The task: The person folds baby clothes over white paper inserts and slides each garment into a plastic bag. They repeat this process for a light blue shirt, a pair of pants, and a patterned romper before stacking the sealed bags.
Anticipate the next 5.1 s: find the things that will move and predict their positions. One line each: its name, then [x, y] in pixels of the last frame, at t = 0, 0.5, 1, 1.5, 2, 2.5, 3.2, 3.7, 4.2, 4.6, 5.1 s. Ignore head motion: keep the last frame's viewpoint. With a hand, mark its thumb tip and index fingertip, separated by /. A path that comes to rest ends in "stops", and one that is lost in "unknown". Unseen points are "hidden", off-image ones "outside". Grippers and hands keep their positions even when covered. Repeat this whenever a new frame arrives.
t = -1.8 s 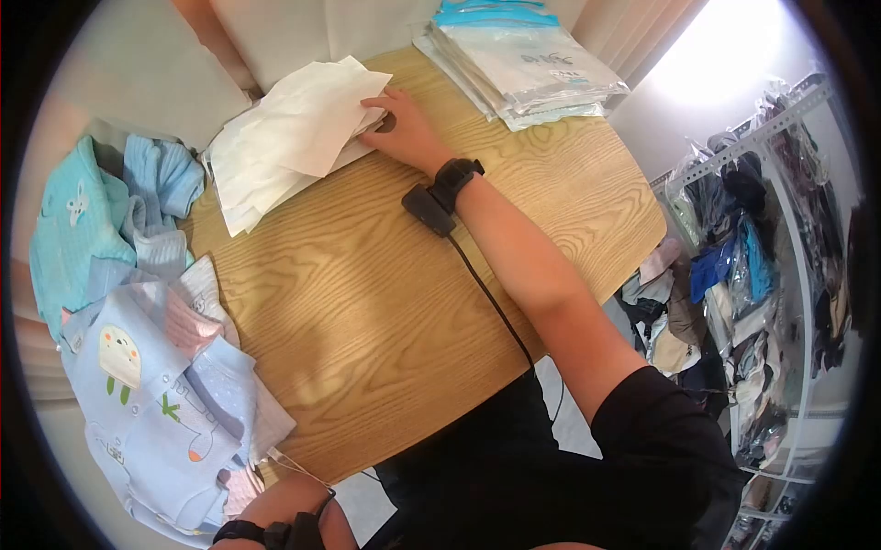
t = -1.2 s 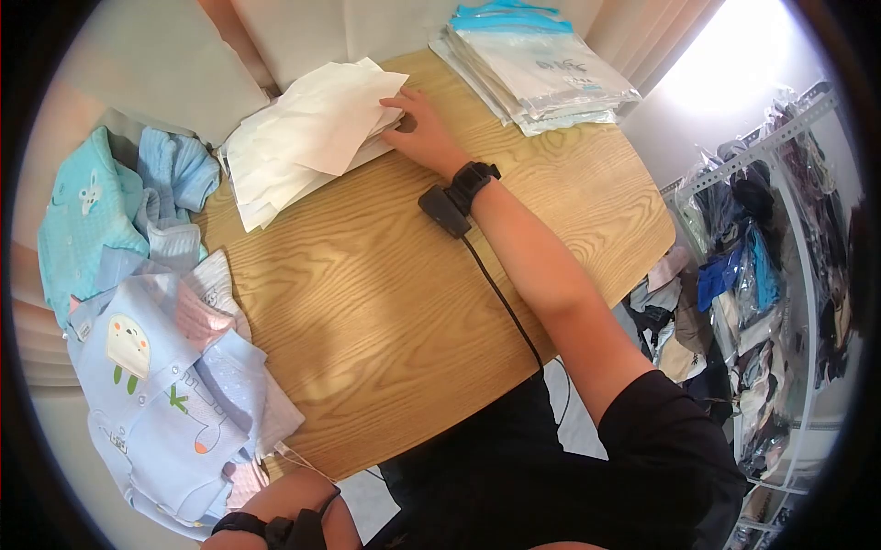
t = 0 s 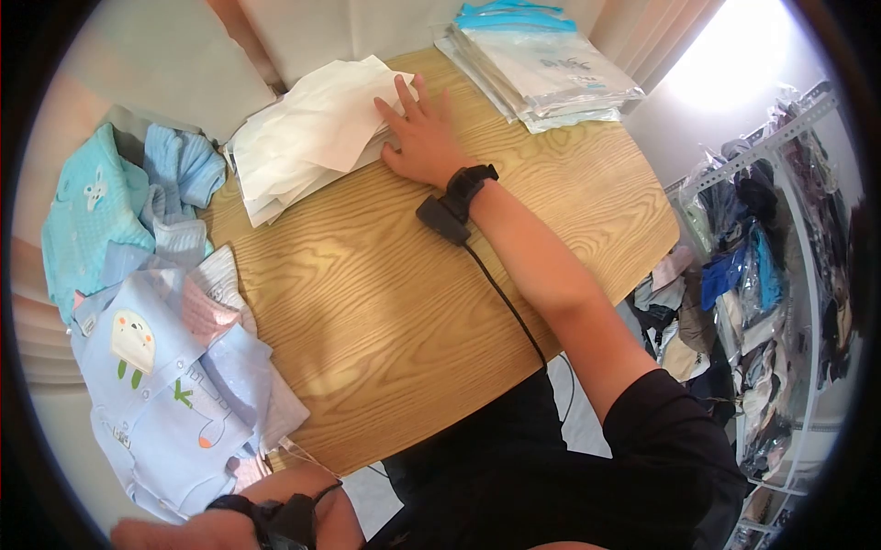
stack of white paper sheets: [317, 136] [314, 133] [308, 135] [313, 135] [316, 131] [316, 135] [316, 129] [328, 119] stops
light blue baby shirt: [160, 385] [160, 385] [160, 385] [160, 385] [160, 385] [160, 385] [160, 385] [160, 385] [160, 385] [164, 398] [383, 409]
right hand: [385, 146]/[379, 101] [387, 146]/[378, 111] [369, 149]/[363, 122] [369, 152]/[361, 123] [393, 103]/[409, 86] [394, 110]/[402, 92] [377, 161]/[378, 104] [404, 129]/[397, 102] [425, 116]/[423, 93] [438, 112]/[436, 94] [494, 426]/[482, 386]

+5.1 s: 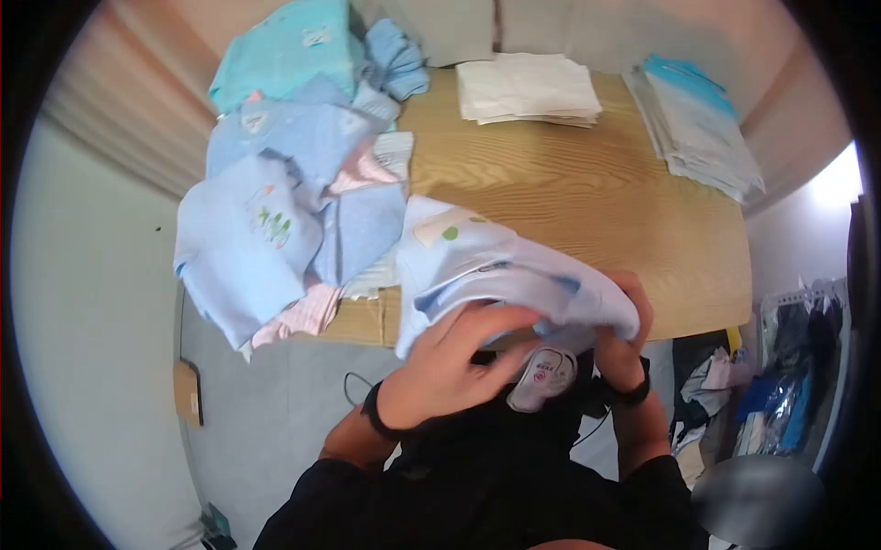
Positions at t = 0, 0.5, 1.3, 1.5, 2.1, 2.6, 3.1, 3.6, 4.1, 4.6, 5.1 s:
light blue baby shirt: [502, 275] [587, 390] [559, 233] [558, 234] [543, 229] [532, 227] [534, 224] [533, 225] [542, 228] stops
white paper insert: hidden hidden hidden hidden hidden [516, 78] [541, 61] [536, 199] [545, 188] [542, 189] [553, 203]
left hand: [519, 349]/[521, 299] [427, 309]/[419, 254] [474, 310]/[480, 276] [470, 233]/[462, 204] [433, 174]/[423, 149] [435, 174]/[427, 151] [434, 184]/[419, 162] [431, 184]/[415, 191] [437, 180]/[419, 192] [437, 181]/[421, 193] [464, 215]/[479, 218]
right hand: [578, 322]/[585, 287] [656, 370]/[650, 346] [576, 323]/[578, 288] [582, 324]/[585, 292] [549, 195]/[550, 165] [511, 147]/[500, 113] [580, 123]/[587, 71] [601, 270]/[609, 241] [579, 274]/[595, 243] [589, 271]/[591, 245] [585, 275]/[587, 245]

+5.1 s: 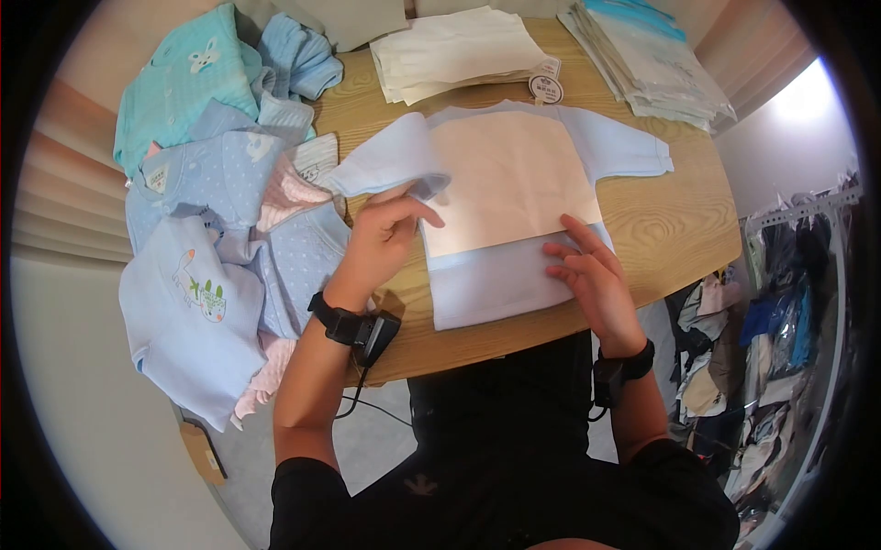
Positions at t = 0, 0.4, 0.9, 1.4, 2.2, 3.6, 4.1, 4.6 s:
light blue baby shirt: [509, 220] [509, 220] [509, 216] [501, 215] [513, 227] [542, 252] [543, 253] [543, 230]
left hand: [412, 221]/[431, 222] [450, 217]/[459, 194] [454, 222]/[450, 180] [454, 224]/[448, 180] [462, 279]/[470, 230] [462, 345]/[475, 305] [469, 333]/[474, 303] [459, 274]/[445, 274]
right hand: [570, 258]/[563, 220] [600, 271]/[599, 225] [637, 164]/[625, 158] [541, 202]/[544, 150] [601, 328]/[603, 289] [627, 280]/[628, 267] [629, 281]/[629, 270] [628, 266]/[652, 245]

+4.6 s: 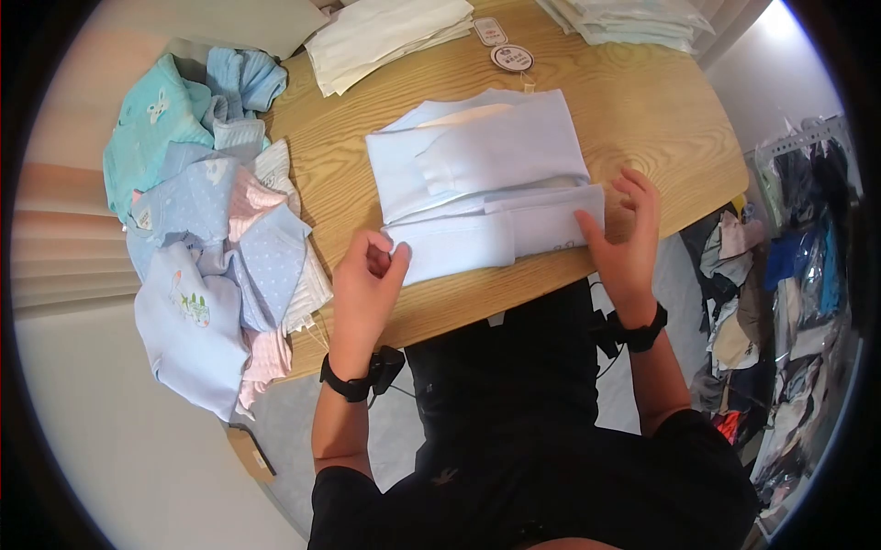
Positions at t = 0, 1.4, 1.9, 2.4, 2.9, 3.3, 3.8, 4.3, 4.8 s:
light blue baby shirt: [485, 188] [543, 126] stops
light blue baby overalls: [189, 327] [200, 370] [421, 290] [453, 237] [447, 278] [465, 254] [480, 276] [484, 265] [483, 245]
left hand: [401, 249]/[388, 251] [167, 446]/[146, 427] [270, 233]/[286, 219] [331, 270]/[337, 245] [371, 379]/[379, 381] [377, 337]/[401, 336] [411, 331]/[406, 297] [406, 321]/[405, 299] [402, 317]/[399, 299]
right hand: [591, 214]/[613, 184] [468, 341]/[461, 327] [539, 286]/[579, 198] [555, 302]/[551, 246] [581, 303]/[583, 246] [569, 298]/[598, 259] unknown

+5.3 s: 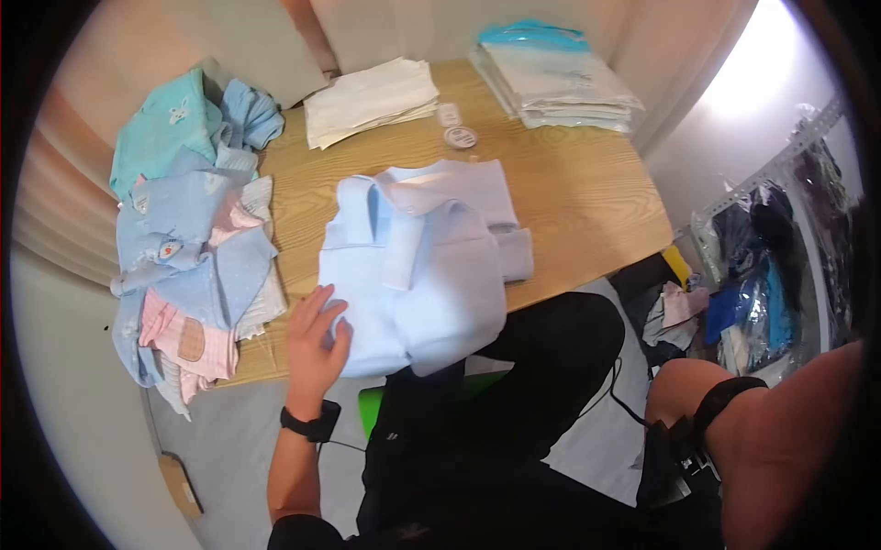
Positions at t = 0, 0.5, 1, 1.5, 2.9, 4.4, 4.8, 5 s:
light blue baby overalls: [410, 275] [401, 257] [376, 249] [401, 265] [418, 348] [417, 301] [410, 299] [411, 287]
left hand: [343, 327]/[343, 310] [338, 320]/[340, 302] [335, 322]/[337, 303] [326, 333]/[324, 314] [351, 470]/[338, 426] [347, 323]/[335, 299] [352, 327]/[332, 299] [392, 333]/[367, 296]
right hand: [716, 466]/[771, 469] [465, 273]/[456, 266] [410, 191]/[409, 156] [480, 348]/[504, 323] [525, 423]/[529, 383] [493, 329]/[516, 298] [453, 241]/[458, 201] [430, 206]/[447, 170]

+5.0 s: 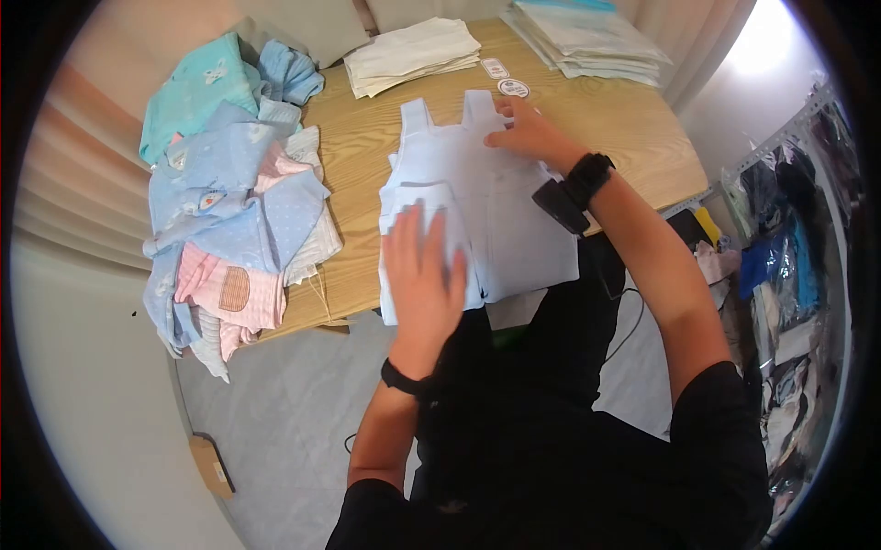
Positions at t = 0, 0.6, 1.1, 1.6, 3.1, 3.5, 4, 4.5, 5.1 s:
light blue baby overalls: [475, 213] [465, 212] [467, 237] [479, 229] [455, 200] [485, 186] [492, 156] [477, 173] [477, 173]
clear plastic bag with blue zip: [589, 30] [589, 30] [589, 30] [589, 30] [589, 30] [589, 30] [589, 30] [548, 39] [392, 160]
left hand: [460, 257]/[435, 217] [492, 255]/[460, 214] [457, 247]/[419, 203] [408, 227]/[422, 214] [394, 232]/[343, 204] [439, 211]/[418, 186] [442, 221]/[427, 192] [413, 227]/[392, 201] [304, 240]/[320, 227]
right hand: [488, 138]/[500, 109] [489, 134]/[485, 79] [539, 231]/[519, 222] [536, 220]/[526, 213] [551, 209]/[562, 158] [568, 190]/[578, 157] [594, 83]/[593, 69] [563, 80]/[549, 45] [530, 144]/[535, 102]

